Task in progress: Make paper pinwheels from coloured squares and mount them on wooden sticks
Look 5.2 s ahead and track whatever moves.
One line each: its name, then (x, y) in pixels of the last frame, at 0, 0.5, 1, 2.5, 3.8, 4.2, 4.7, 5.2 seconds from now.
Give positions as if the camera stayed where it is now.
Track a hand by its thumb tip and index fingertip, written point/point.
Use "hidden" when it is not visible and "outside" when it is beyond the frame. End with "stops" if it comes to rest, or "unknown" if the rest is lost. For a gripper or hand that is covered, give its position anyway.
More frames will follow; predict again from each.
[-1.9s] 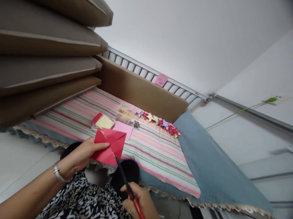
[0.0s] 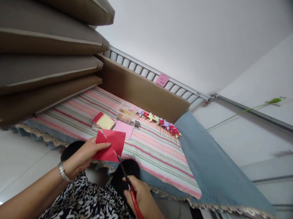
red paper square: (110, 145) (115, 143) (115, 144) (113, 142) (114, 142) (114, 142) (113, 142) (108, 138)
red-handled scissors: (130, 186) (135, 158) (138, 152) (125, 183) (124, 178) (124, 178) (123, 177) (129, 185)
left hand: (113, 144)/(114, 143) (117, 144)/(120, 141) (116, 144)/(117, 144) (115, 143)/(114, 142) (116, 143)/(116, 141) (116, 143)/(116, 142) (115, 143)/(115, 143) (109, 140)/(108, 137)
right hand: (128, 194)/(122, 183) (127, 153)/(133, 145) (131, 149)/(136, 140) (114, 182)/(114, 182) (114, 182)/(115, 179) (114, 181)/(115, 179) (113, 181)/(114, 180) (120, 190)/(123, 179)

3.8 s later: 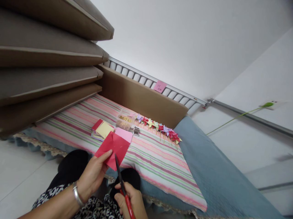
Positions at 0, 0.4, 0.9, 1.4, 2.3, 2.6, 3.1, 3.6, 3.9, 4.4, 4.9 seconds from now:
red paper square: (113, 150) (113, 150) (112, 150) (107, 146) (117, 159) (115, 152) (115, 156) (111, 150) stops
red-handled scissors: (124, 188) (123, 188) (122, 187) (129, 196) (137, 164) (134, 164) (136, 163) (131, 175) (119, 189) stops
left hand: (115, 151)/(115, 148) (115, 151)/(115, 149) (114, 151)/(114, 150) (108, 148)/(108, 144) (117, 155)/(119, 153) (116, 153)/(116, 148) (116, 153)/(118, 152) (112, 148)/(113, 147) (111, 147)/(111, 146) (113, 148)/(112, 147) (114, 149)/(113, 149)
right hand: (113, 192)/(114, 190) (113, 192)/(114, 190) (112, 192)/(113, 191) (119, 203)/(122, 189) (125, 166)/(130, 153) (126, 162)/(131, 152) (126, 163)/(130, 152) (122, 171)/(125, 163) (114, 191)/(108, 193) (114, 191)/(111, 192) (113, 190)/(110, 191)

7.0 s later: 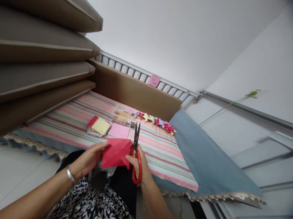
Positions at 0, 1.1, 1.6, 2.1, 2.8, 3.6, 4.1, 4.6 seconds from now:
red paper square: (117, 153) (120, 142) (127, 143) (134, 145) (118, 140) (115, 142) (113, 146) (104, 133)
red-handled scissors: hidden (132, 180) (139, 182) (145, 184) (128, 174) (130, 148) (131, 145) (114, 171)
left hand: (110, 143)/(114, 144) (121, 141)/(121, 138) (128, 142)/(127, 142) (134, 144)/(133, 144) (118, 138)/(119, 137) (115, 143)/(116, 140) (115, 144)/(117, 139) (104, 134)/(105, 131)

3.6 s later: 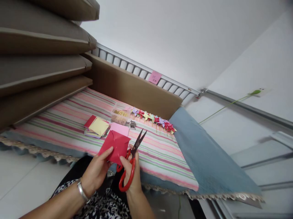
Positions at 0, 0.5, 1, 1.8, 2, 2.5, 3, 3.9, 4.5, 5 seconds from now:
red paper square: (114, 147) (113, 153) (102, 138) (104, 139) (105, 140) (103, 143) (105, 141) (111, 153) (117, 172) (116, 172)
red-handled scissors: (132, 156) (133, 152) (115, 185) (116, 184) (119, 182) (147, 170) (149, 151) (151, 153) stops
left hand: (115, 148)/(116, 145) (115, 151)/(117, 144) (103, 138)/(103, 135) (105, 140)/(106, 138) (107, 141)/(108, 139) (105, 143)/(106, 140) (106, 140)/(106, 139) (113, 152)/(112, 152) (112, 169)/(113, 172) (113, 169)/(111, 172)
right hand: (122, 156)/(129, 144) (124, 154)/(127, 139) (110, 184)/(105, 179) (111, 183)/(107, 179) (113, 183)/(108, 179) (141, 167)/(142, 160) (142, 148)/(144, 146) (125, 150)/(125, 144) (119, 157)/(115, 158) (121, 148)/(119, 148)

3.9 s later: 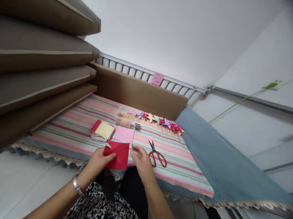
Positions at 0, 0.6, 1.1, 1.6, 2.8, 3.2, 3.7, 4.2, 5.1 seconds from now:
red paper square: (117, 155) (123, 174) (123, 174) (115, 149) (115, 148) (119, 157) (135, 146) (111, 150) (118, 159)
left hand: (118, 154)/(118, 155) (119, 172)/(119, 175) (120, 172)/(118, 175) (117, 149)/(117, 146) (116, 152)/(117, 151) (111, 155)/(118, 152) (113, 153)/(116, 143) (112, 150)/(115, 148) (119, 155)/(122, 154)
right hand: (130, 152)/(130, 146) (125, 159)/(121, 160) (126, 150)/(124, 150) (129, 161)/(124, 161) (136, 154)/(137, 147) (135, 155)/(126, 161) (138, 149)/(135, 151) (113, 163)/(111, 155) (132, 172)/(124, 169)

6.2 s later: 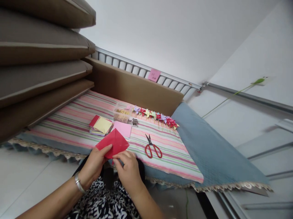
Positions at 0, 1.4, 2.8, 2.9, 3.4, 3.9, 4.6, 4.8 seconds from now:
red paper square: (113, 144) (115, 150) (124, 119) (123, 119) (121, 121) (119, 123) stops
left hand: (116, 145)/(116, 143) (120, 149)/(119, 149) (125, 118)/(126, 118) (123, 119)/(124, 119) (117, 120)/(117, 113) (118, 122)/(117, 123) stops
right hand: (115, 158)/(112, 159) (120, 150)/(118, 153) (125, 119)/(124, 117) (123, 119)/(122, 118) (121, 121)/(120, 119) (119, 123)/(119, 122) stops

